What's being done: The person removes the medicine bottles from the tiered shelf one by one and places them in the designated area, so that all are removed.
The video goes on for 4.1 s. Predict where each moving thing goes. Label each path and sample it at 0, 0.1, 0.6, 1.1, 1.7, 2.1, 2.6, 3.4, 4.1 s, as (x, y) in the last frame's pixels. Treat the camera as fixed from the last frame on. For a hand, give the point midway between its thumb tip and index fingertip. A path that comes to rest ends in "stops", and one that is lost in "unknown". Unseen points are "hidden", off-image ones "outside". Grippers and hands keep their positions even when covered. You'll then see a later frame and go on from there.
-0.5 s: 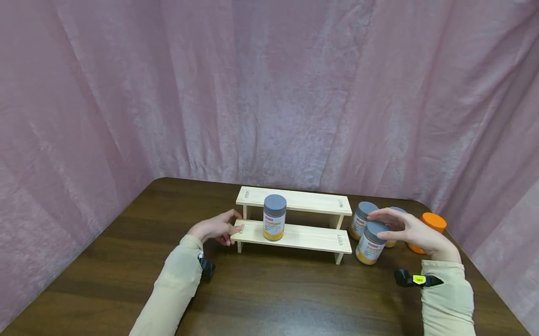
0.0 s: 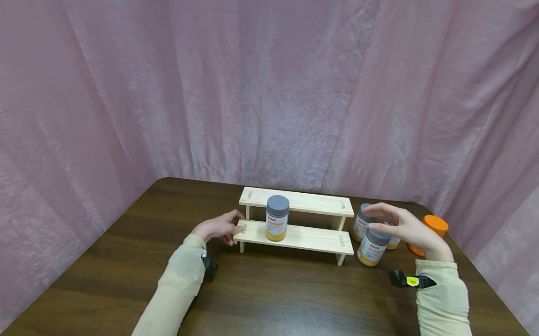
grey-lidded medicine bottle with white and yellow label: (277, 218) (277, 218) (277, 218) (277, 218) (277, 218) (277, 218) (275, 217) (283, 214) (297, 207)
right hand: (363, 217) (360, 215) (338, 205) (313, 212) (295, 217) (283, 215) (278, 215) (281, 211) (294, 204)

